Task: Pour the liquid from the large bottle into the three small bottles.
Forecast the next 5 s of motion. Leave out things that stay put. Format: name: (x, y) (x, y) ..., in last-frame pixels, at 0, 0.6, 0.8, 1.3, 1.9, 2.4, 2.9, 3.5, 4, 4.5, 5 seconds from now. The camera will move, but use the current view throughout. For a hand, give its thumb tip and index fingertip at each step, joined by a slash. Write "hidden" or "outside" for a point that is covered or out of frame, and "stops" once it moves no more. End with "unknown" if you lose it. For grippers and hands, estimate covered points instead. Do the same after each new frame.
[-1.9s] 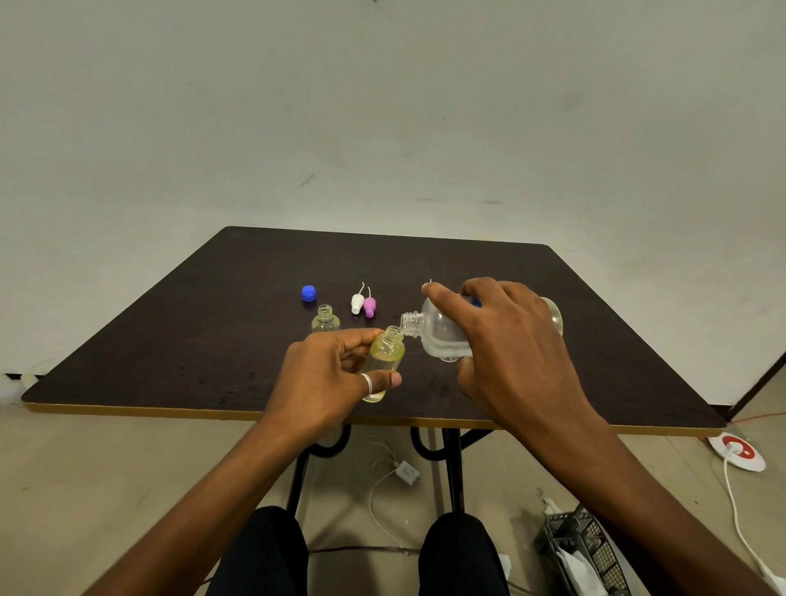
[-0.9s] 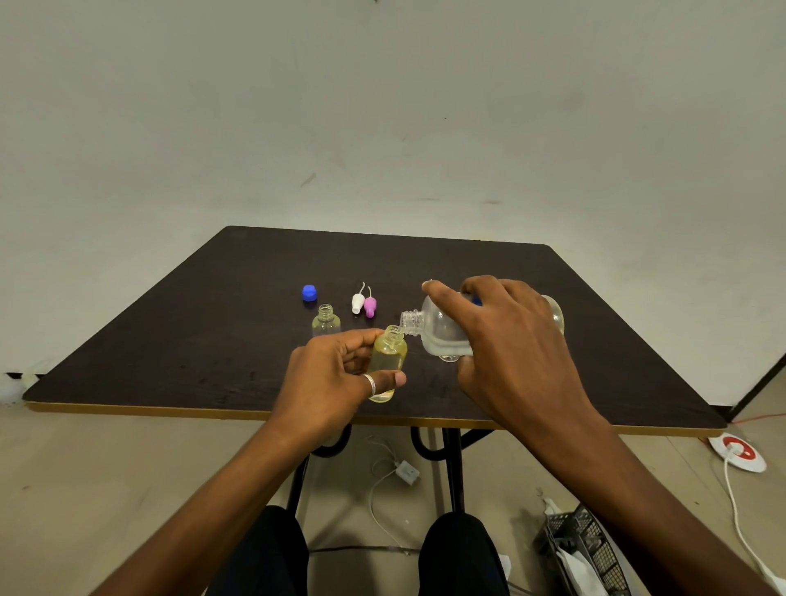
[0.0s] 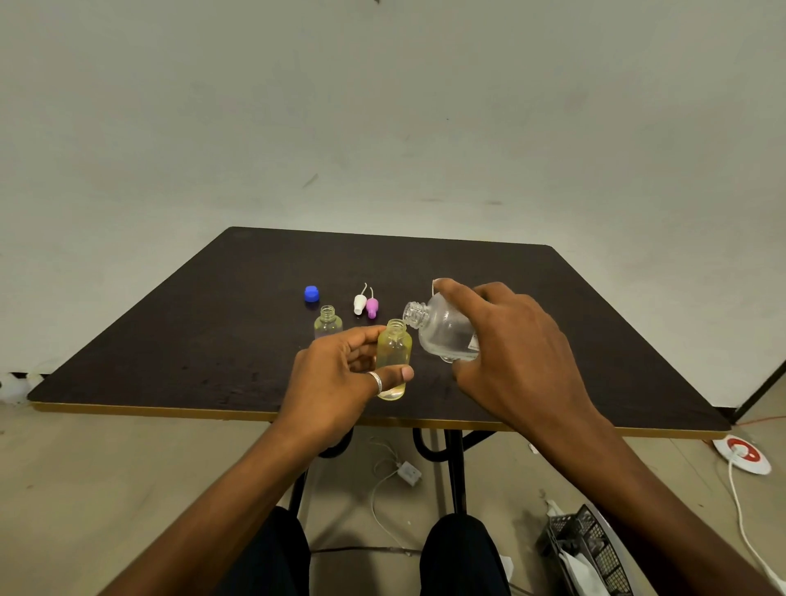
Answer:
large clear bottle with blue label: (464, 332) (505, 326) (526, 317) (527, 315) (529, 312) (533, 304) (498, 319) (470, 314) stops
small yellow bottle: (393, 359) (400, 330) stops
small clear bottle: (450, 359) (450, 359) (450, 359) (450, 359) (471, 331) (493, 343) (426, 347) (396, 344) stops
left hand: (409, 373)/(395, 326) (408, 339)/(393, 312) (411, 345)/(395, 321) (419, 358)/(373, 321) (481, 346)/(450, 310) (485, 350)/(466, 327) (429, 356)/(398, 308) (412, 362)/(401, 316) (413, 363)/(399, 311) (415, 366)/(401, 316) (416, 366)/(404, 316)
right hand: (448, 358)/(443, 273) (477, 327)/(507, 271) (496, 312)/(534, 263) (497, 311)/(538, 262) (497, 309)/(537, 260) (499, 301)/(543, 247) (464, 331)/(490, 259) (451, 353)/(461, 263) (455, 354)/(453, 262) (458, 351)/(452, 258) (461, 348)/(452, 256)

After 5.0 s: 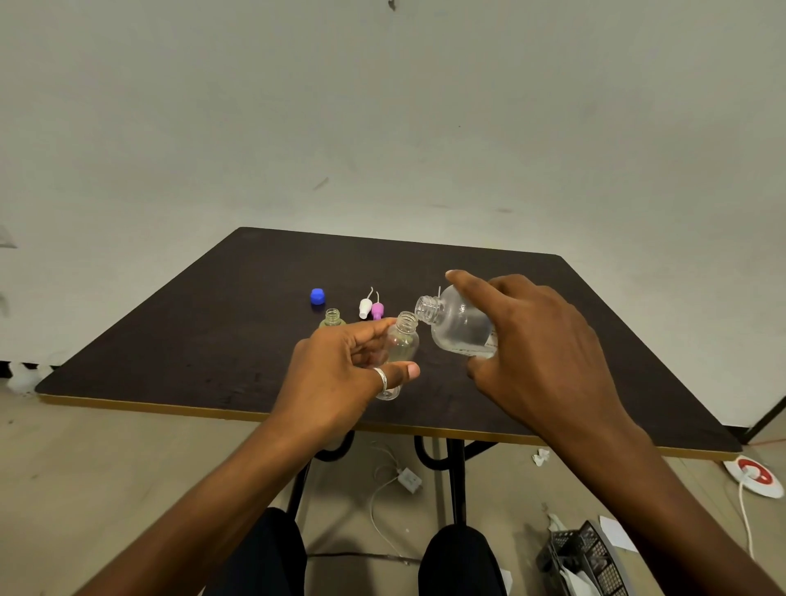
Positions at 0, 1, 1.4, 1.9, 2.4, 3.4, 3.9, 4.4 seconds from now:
large clear bottle with blue label: (476, 326) (487, 319) (491, 319) stops
right hand: (465, 357)/(459, 264) (468, 350)/(454, 264) (474, 351)/(454, 270) (480, 351)/(455, 271) stops

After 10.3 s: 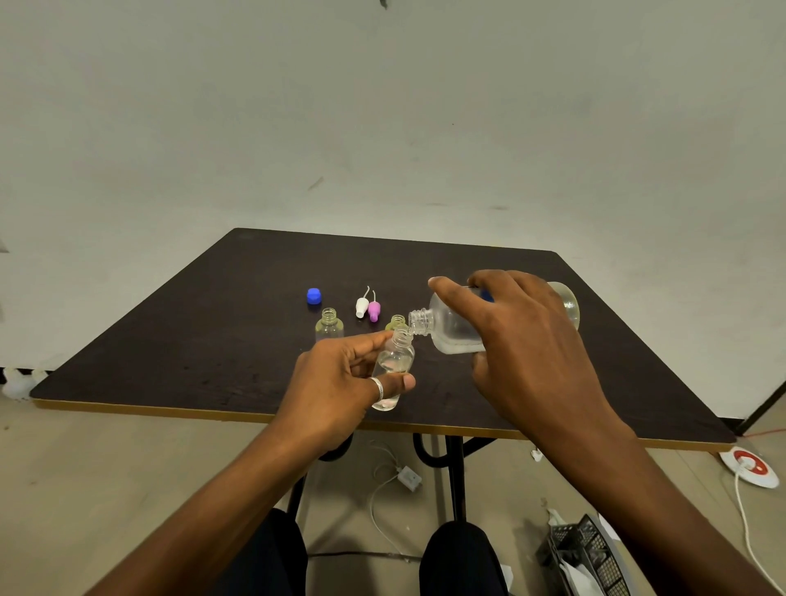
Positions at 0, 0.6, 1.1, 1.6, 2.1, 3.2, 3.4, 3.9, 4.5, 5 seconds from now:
large clear bottle with blue label: (491, 318) (491, 318) (491, 319) (491, 318) (491, 318) (492, 318) (491, 317) (492, 317) (493, 332) (517, 325)
small clear bottle: (393, 369) (393, 369) (393, 369) (394, 370) (394, 370) (394, 370) (395, 369) (398, 366) (415, 346) (452, 333)
left hand: (412, 382)/(399, 328) (412, 384)/(398, 331) (413, 384)/(399, 331) (412, 382)/(403, 331) (412, 382)/(402, 331) (413, 381)/(404, 331) (413, 380)/(405, 331) (417, 379)/(402, 326) (436, 354)/(417, 312) (467, 338)/(455, 315)
right hand: (473, 355)/(443, 278) (473, 358)/(443, 279) (477, 356)/(444, 280) (472, 351)/(440, 276) (474, 356)/(442, 280) (471, 356)/(441, 277) (472, 359)/(442, 280) (474, 351)/(444, 270) (466, 346)/(494, 277) (492, 324)/(533, 291)

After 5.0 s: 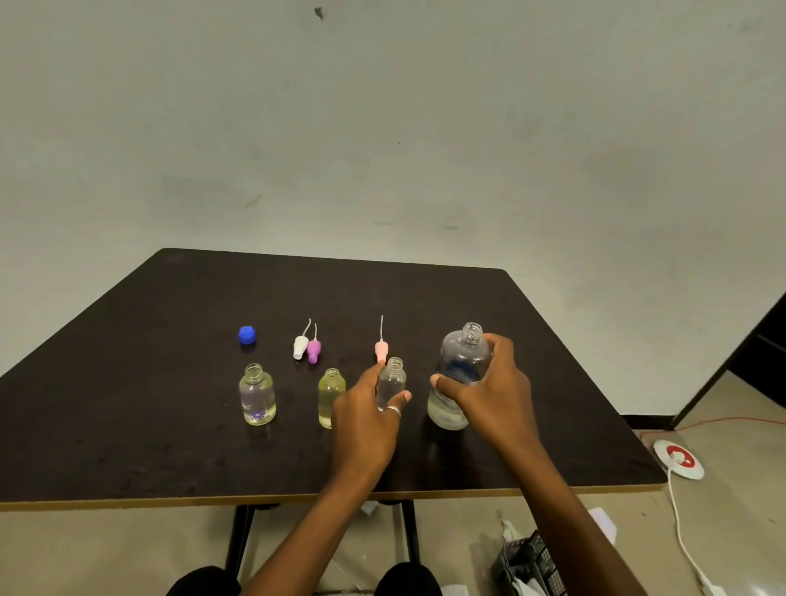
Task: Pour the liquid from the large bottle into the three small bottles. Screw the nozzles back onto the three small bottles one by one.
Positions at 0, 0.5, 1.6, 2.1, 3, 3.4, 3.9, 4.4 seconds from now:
large clear bottle with blue label: (458, 376) (452, 376) (424, 366) stops
small clear bottle: (392, 385) (390, 389) (311, 383) stops
white spray nozzle: (300, 347) (300, 347) (300, 347) (300, 347) (296, 339) (297, 345) (275, 315) (276, 300)
left hand: (408, 391)/(395, 364) (404, 397)/(384, 364) (283, 400)/(219, 360) (279, 406)/(246, 368) (274, 404)/(255, 373) stops
right hand: (432, 377)/(475, 338) (421, 385)/(474, 341) (296, 337)/(286, 314) (298, 359)/(294, 336) (294, 347)/(287, 325) (300, 354)/(294, 339) (276, 332)/(268, 319) (278, 311)/(259, 299)

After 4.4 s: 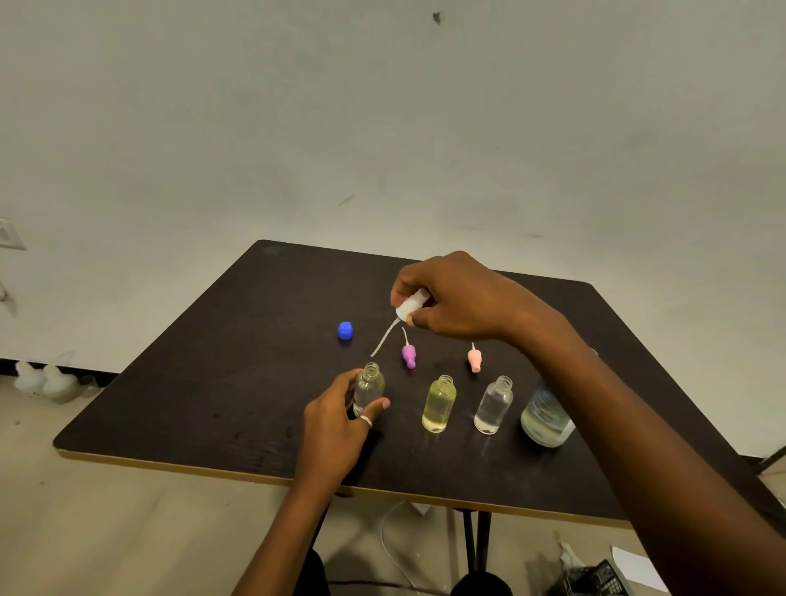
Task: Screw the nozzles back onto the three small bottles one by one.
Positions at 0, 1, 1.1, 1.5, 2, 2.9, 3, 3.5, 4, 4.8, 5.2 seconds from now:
white spray nozzle: (411, 306) (384, 319) (381, 327) (373, 358) (370, 359) (370, 360) (371, 357) (371, 362) stops
right hand: (412, 317)/(394, 304) (386, 329)/(365, 319) (384, 338)/(362, 328) (380, 364)/(360, 359) (357, 363)/(375, 351) (372, 363)/(364, 355) (366, 361)/(372, 351) (369, 371)/(355, 357) (367, 364)/(376, 359) (374, 367)/(365, 359) (371, 363)/(375, 360)

